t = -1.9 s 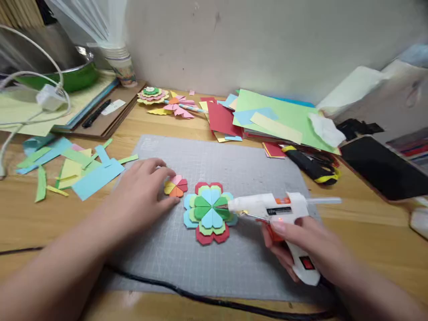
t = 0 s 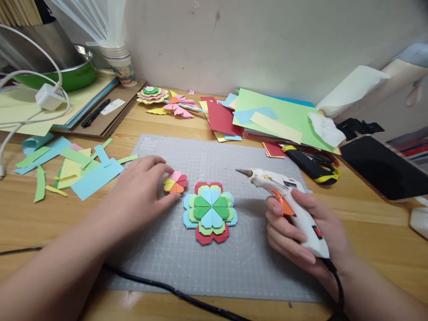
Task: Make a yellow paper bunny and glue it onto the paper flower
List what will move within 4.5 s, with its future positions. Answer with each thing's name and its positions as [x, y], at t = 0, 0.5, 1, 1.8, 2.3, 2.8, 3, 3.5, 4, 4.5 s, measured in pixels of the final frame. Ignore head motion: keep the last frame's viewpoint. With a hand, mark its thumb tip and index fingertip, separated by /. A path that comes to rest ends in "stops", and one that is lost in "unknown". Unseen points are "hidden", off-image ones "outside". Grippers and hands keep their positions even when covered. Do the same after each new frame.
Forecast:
white hot glue gun: [289, 201] [286, 197] [285, 197] [291, 237] [287, 232] [287, 224] [286, 227] [297, 205] [291, 193] [291, 194]
small four-color paper clover: [176, 183] [198, 187] [199, 190] [234, 258] [247, 266] [231, 230] [229, 231] [204, 196] [212, 204] [212, 205]
left hand: [180, 189]/[173, 175] [196, 198]/[195, 175] [200, 202]/[196, 180] [236, 277]/[225, 215] [242, 289]/[235, 230] [226, 251]/[224, 218] [224, 251]/[227, 205] [200, 207]/[202, 182] [212, 213]/[212, 191] [210, 216]/[209, 186]
right hand: [287, 189]/[281, 214] [282, 186]/[273, 202] [282, 185]/[271, 200] [294, 230]/[246, 256] [291, 222]/[247, 238] [285, 210]/[248, 218] [286, 214]/[251, 215] [297, 193]/[257, 196] [294, 183]/[264, 187] [292, 184]/[261, 190]

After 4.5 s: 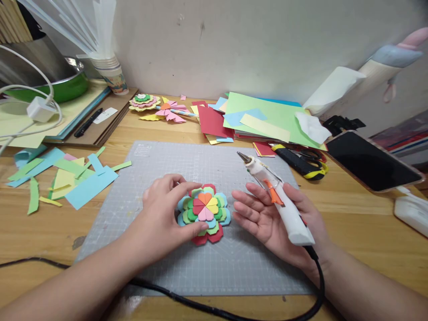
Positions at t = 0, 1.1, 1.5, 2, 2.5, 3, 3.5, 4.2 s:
left hand: [203, 218]/[202, 188] [197, 217]/[210, 211] [197, 215]/[210, 210] [200, 222]/[209, 202] [206, 220]/[206, 198] [207, 222]/[209, 192] [205, 216]/[207, 197] [198, 212]/[208, 212]

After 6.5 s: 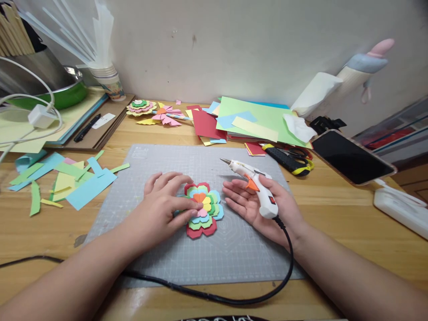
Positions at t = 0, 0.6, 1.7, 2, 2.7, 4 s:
white hot glue gun: [257, 183] [255, 184] [259, 195] [260, 191] [261, 193] [252, 188]
small four-color paper clover: [202, 204] [202, 204] [200, 207] [195, 203] [190, 218] [181, 194]
large layered paper flower with red base: [201, 210] [201, 210] [197, 203] [194, 203] [193, 212] [177, 191]
left hand: [198, 209]/[203, 210] [197, 209]/[202, 211] [202, 222]/[178, 192] [205, 210]/[188, 182] [199, 225]/[199, 203] [188, 193]/[182, 190]
right hand: [254, 178]/[234, 180] [253, 178]/[237, 180] [255, 189]/[240, 187] [257, 186]/[237, 187] [260, 186]/[236, 190] [251, 182]/[230, 187]

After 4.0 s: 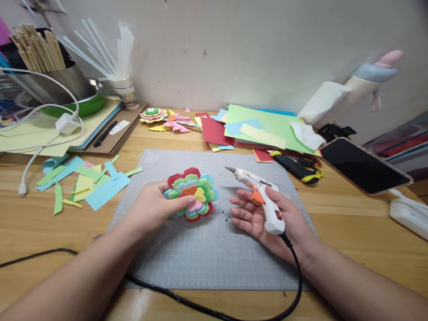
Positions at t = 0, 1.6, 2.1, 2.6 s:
white hot glue gun: [262, 194] [178, 220] [155, 245] [160, 237]
large layered paper flower with red base: [191, 194] [184, 206] stops
black power cord: [171, 294] [171, 294] [45, 241] [12, 269]
left hand: [201, 197]/[193, 194] [132, 302]/[145, 264] [71, 249]/[72, 247] [151, 272]/[147, 256]
right hand: [260, 188]/[239, 193] [173, 234]/[159, 220] [147, 265]/[135, 248] [150, 262]/[134, 241]

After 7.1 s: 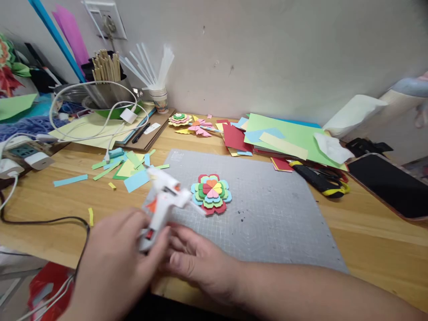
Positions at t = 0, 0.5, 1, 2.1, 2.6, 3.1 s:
white hot glue gun: [163, 200] [204, 210] [202, 211] stops
black power cord: [86, 227] [81, 237] [75, 249] stops
blue paper rectangle: [137, 180] [137, 180] [137, 180] [123, 179] [119, 180] [119, 180]
bunch of yellow and green paper scraps: [128, 165] [128, 165] [128, 165] [104, 193] [99, 189] [99, 189]
right hand: [167, 265]/[157, 234] [179, 237]/[173, 226] [176, 239]/[172, 227] [177, 236]/[172, 226] stops

